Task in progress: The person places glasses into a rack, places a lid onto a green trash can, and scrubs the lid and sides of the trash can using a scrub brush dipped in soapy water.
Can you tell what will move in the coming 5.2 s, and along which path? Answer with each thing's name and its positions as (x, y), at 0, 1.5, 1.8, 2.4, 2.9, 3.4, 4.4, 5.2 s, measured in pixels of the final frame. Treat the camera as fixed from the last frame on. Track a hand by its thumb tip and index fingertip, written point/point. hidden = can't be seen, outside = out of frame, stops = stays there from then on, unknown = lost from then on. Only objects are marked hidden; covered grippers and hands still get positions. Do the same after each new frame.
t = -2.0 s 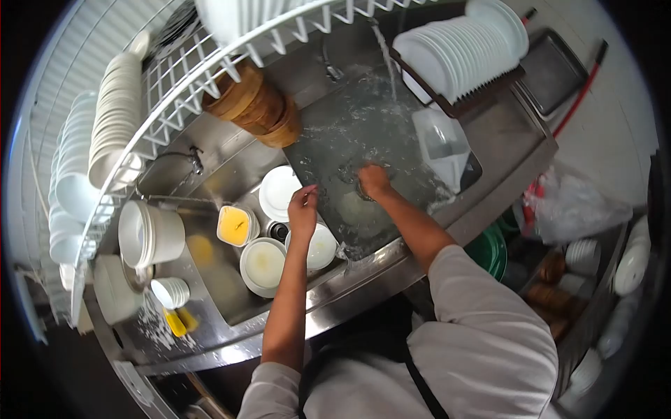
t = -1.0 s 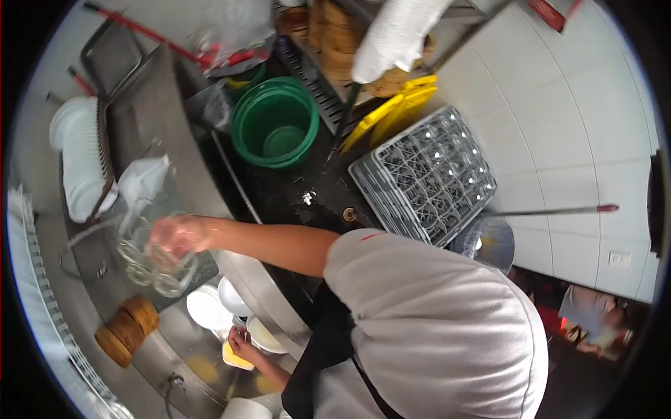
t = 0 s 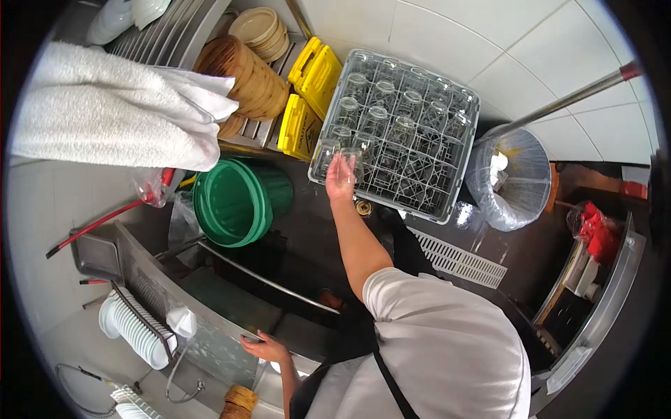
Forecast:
green plastic trash can: (239, 201) (239, 201) (239, 201) (233, 203) (301, 241) (389, 281) (454, 290) (462, 294)
green trash can lid: hidden hidden (190, 198) (225, 239) (253, 266) (346, 324) (417, 310) (451, 364)
left hand: (257, 330)/(239, 336) (259, 332)/(241, 337) (257, 336)/(237, 343) (253, 336)/(235, 341) (268, 346)/(254, 350) (420, 311)/(422, 316) (490, 317)/(488, 320) (446, 352)/(446, 349)
right hand: (344, 159)/(351, 153) (454, 161)/(448, 139) (431, 185)/(430, 165) (259, 229)/(258, 226) (339, 271)/(339, 269) (441, 297)/(438, 298) (419, 288)/(411, 288) (446, 304)/(445, 306)

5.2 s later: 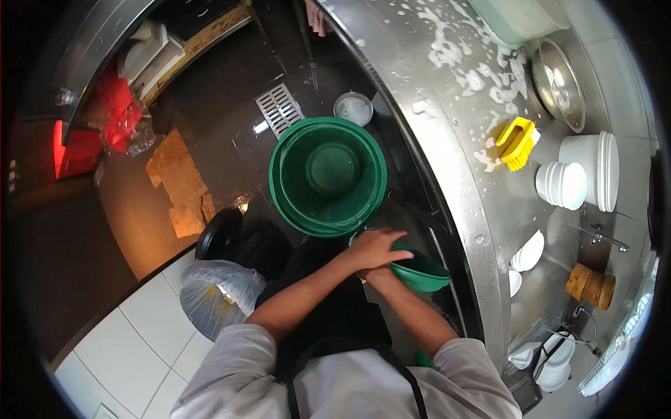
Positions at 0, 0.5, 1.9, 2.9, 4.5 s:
green plastic trash can: (328, 176) (331, 192) (314, 218) (286, 155) (292, 144)
green trash can lid: (416, 272) (367, 234) (254, 152) (243, 122) (276, 158)
left hand: (405, 256)/(403, 232) (363, 252)/(358, 228) (241, 185)/(243, 181) (232, 126)/(204, 126) (261, 102)/(246, 91)
right hand: (359, 262)/(361, 247) (299, 264)/(301, 259) (326, 128)/(343, 121) (286, 57)/(288, 59) (484, 116)/(505, 119)

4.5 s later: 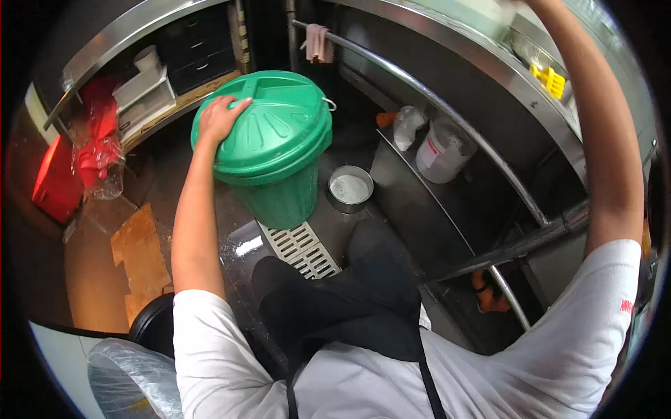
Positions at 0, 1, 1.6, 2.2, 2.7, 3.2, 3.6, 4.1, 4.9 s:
green trash can lid: (262, 120) (263, 122) (271, 131) (252, 116) (256, 111) (258, 114) (256, 120) (264, 122) (255, 122)
yellow scrub brush: (549, 80) hidden (337, 189) (340, 138) (315, 102) (309, 78) (302, 107) (310, 114) (270, 99)
left hand: (250, 101)/(233, 100) (259, 89)/(244, 91) (253, 99)/(240, 92) (247, 86)/(231, 95) (247, 81)/(229, 76) (239, 85)/(226, 78) (253, 89)/(235, 81) (250, 91)/(239, 83) (238, 83)/(235, 87)
right hand: (506, 12)/(520, 12) outside (342, 187)/(346, 186) (340, 141)/(341, 128) (313, 105)/(319, 90) (302, 83)/(312, 71) (304, 119)/(310, 96) (305, 118)/(319, 108) (261, 92)/(270, 85)

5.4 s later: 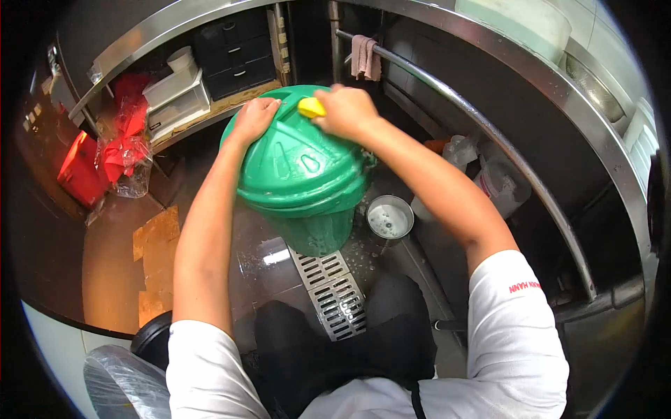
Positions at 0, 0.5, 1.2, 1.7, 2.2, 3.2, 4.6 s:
yellow scrub brush: (317, 108) (346, 124) (343, 174) (384, 218) (385, 187) (302, 156) (324, 111)
left hand: (278, 101)/(276, 108) (282, 100)/(277, 108) (279, 118)/(276, 102) (274, 128)/(287, 107) (286, 109)/(280, 95) (294, 106)/(282, 97) (291, 101)/(291, 103)
right hand: (318, 121)/(323, 104) (343, 137)/(354, 118) (335, 178)/(351, 166) (386, 221)/(392, 216) (389, 179)/(391, 181) (296, 172)/(316, 144) (311, 115)/(324, 95)

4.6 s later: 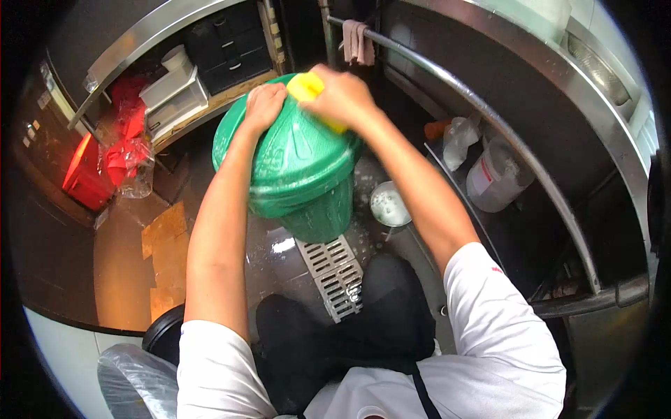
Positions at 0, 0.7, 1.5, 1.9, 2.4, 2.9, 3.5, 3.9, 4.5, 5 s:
yellow scrub brush: (315, 98) (356, 86) (314, 184) (283, 209) (393, 205) (386, 183) (307, 197) (348, 162) (304, 121) (295, 139)
left hand: (284, 91)/(284, 92) (294, 90)/(289, 95) (309, 90)/(297, 94) (308, 88)/(293, 95) (308, 87)/(293, 90) (306, 87)/(290, 93) (304, 89)/(288, 97) (300, 96)/(288, 104) (293, 99)/(292, 102) (259, 114)/(258, 107)
right hand: (302, 103)/(314, 82) (339, 85)/(353, 70) (312, 194)/(324, 170) (282, 220)/(285, 198) (395, 207)/(399, 198) (388, 178)/(389, 173) (315, 203)/(309, 197) (345, 176)/(356, 156) (310, 135)/(312, 111) (304, 156)/(305, 126)

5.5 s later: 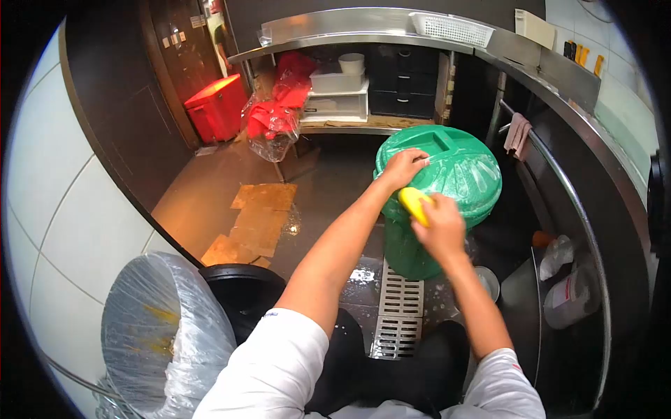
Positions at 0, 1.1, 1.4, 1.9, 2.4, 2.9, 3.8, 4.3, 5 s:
green trash can lid: (438, 171) (442, 184) (443, 188) (441, 185) (435, 189) (440, 193) (419, 183) (427, 189) (425, 187)
yellow scrub brush: (416, 205) (485, 221) (511, 205) (485, 179) (490, 179) (464, 166) (474, 202) (486, 271) (490, 261)
left hand: (427, 162)/(424, 157) (445, 144)/(443, 128) (447, 158)/(444, 136) (447, 152)/(443, 135) (443, 152)/(438, 138) (446, 164)/(443, 141) (420, 153)/(418, 134) (429, 161)/(432, 142) (431, 167)/(430, 146)
right hand: (418, 222)/(422, 202) (472, 229)/(494, 212) (503, 203)/(516, 193) (479, 184)/(481, 165) (486, 181)/(488, 167) (464, 174)/(468, 160) (461, 211)/(480, 194) (481, 270)/(491, 264) (492, 263)/(494, 252)

